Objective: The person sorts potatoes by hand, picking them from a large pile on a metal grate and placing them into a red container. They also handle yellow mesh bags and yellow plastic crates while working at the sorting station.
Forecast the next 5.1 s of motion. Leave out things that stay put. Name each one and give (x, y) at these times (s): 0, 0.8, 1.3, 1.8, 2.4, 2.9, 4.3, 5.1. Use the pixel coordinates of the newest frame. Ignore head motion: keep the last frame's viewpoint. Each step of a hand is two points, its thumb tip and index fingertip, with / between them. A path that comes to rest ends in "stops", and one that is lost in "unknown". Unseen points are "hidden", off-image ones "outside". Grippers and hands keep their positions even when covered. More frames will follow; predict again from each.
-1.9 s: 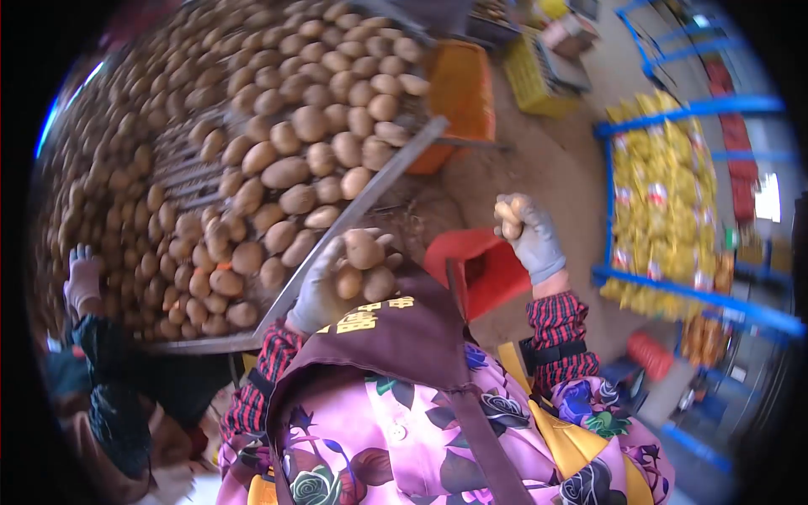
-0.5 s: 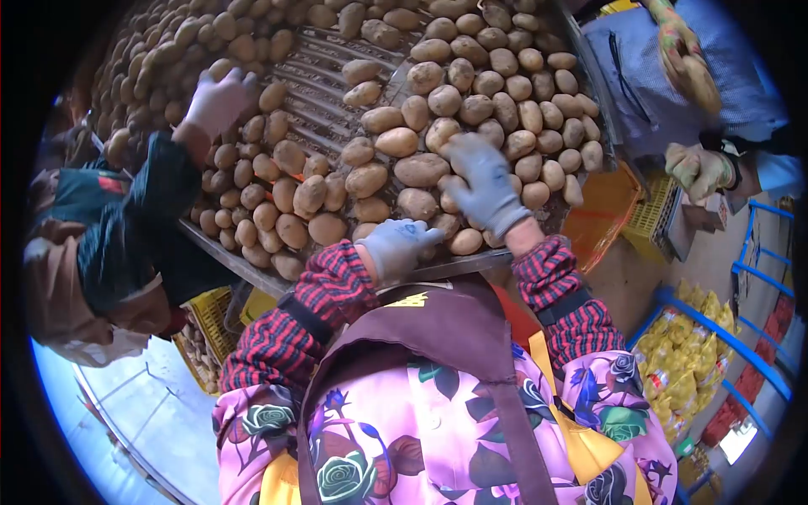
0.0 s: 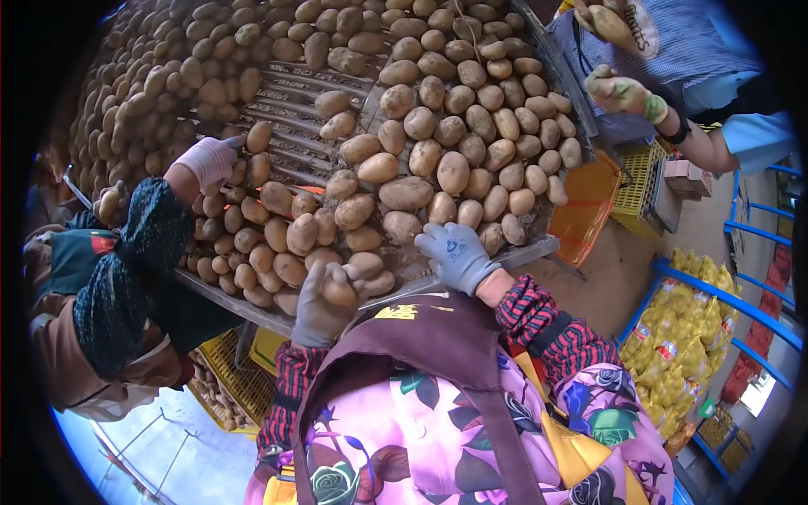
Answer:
handful of tan potatoes: (338, 288) (285, 249) (277, 226) (266, 208) (263, 163) (260, 173) (343, 295) hidden
left hand: (319, 267)/(347, 261) (251, 238)/(283, 210) (285, 222)/(284, 202) (239, 208)/(267, 181) (231, 160)/(259, 126) (229, 174)/(253, 140) (316, 266)/(366, 257) (494, 320)/(501, 323)
right hand: (434, 259)/(424, 243) (378, 167)/(378, 146) (282, 120)/(286, 98) (315, 83)/(318, 66) (266, 72)/(259, 44) (306, 50)/(305, 31) (495, 182)/(482, 160) (536, 334)/(533, 331)

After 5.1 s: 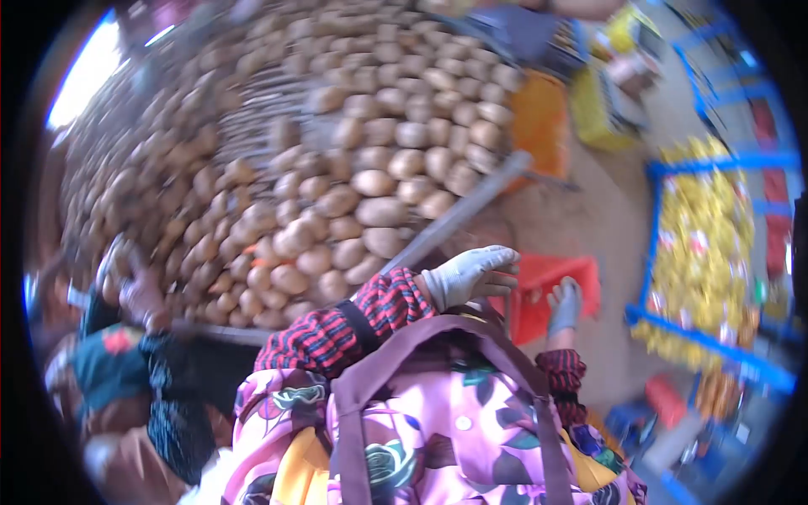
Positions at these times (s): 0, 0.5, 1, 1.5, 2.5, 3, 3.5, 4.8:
handful of round potatoes: hidden hidden hidden (237, 287) (318, 339) (315, 396) (253, 292) (221, 225)
left hand: (504, 254)/(514, 259) (307, 218)/(297, 202) (291, 213)/(279, 203) (217, 279)/(230, 266) (283, 331)/(288, 316) (303, 404)/(302, 392) (242, 283)/(254, 278) (205, 226)/(219, 201)
right hand: (562, 276)/(559, 277) (299, 173)/(289, 151) (317, 174)/(318, 163) (250, 198)/(238, 183) (276, 293)/(260, 290) (209, 434)/(204, 428) (320, 211)/(303, 194) (210, 187)/(202, 179)

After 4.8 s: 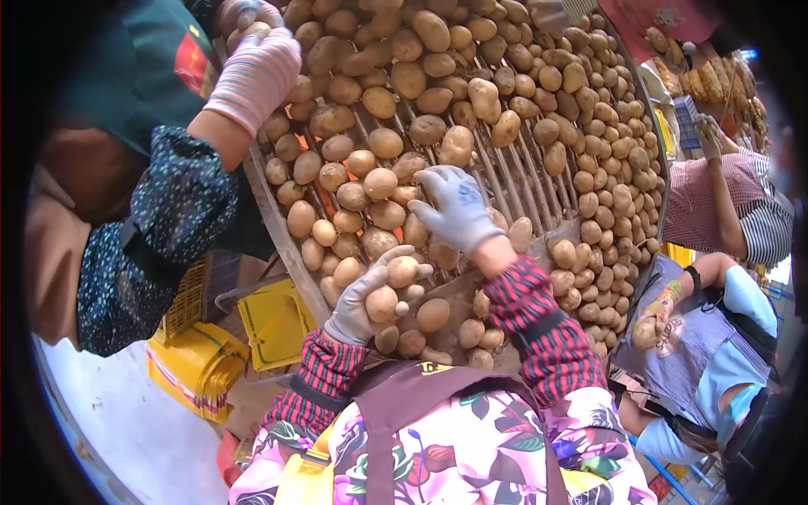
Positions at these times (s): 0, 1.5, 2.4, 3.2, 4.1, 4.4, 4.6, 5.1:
handful of round potatoes: (391, 288) (349, 294) (305, 331) (437, 303) (426, 273) (447, 244) (442, 241) (467, 323)
oval yellow potato: hidden hidden hidden (498, 290) (429, 275) (449, 249) (441, 247) (466, 333)
left hand: (378, 269)/(408, 246) (322, 267)/(363, 263) (272, 316)/(301, 299) (415, 264)/(468, 263) (418, 264)/(432, 235) (418, 208)/(426, 172) (299, 84)/(309, 63) (323, 75)/(319, 63)
right hand: (415, 210)/(419, 185) (476, 184)/(481, 168) (330, 239)/(335, 220) (490, 311)/(501, 270) (498, 148)/(501, 138) (489, 92)/(506, 83) (514, 96)/(523, 89) (527, 122)/(534, 117)

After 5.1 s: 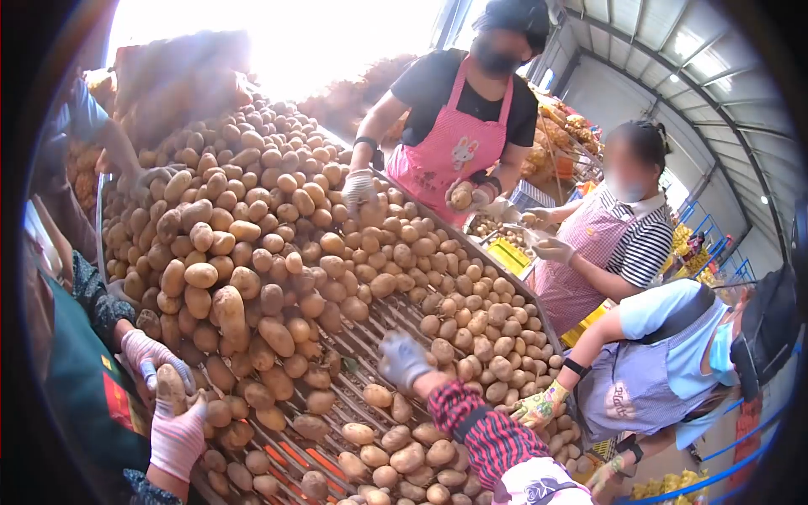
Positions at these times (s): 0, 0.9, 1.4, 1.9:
left hand: (199, 411)/(192, 397) outside outside (373, 489)/(366, 464)
right hand: (381, 360)/(385, 352) outside outside outside/(387, 484)

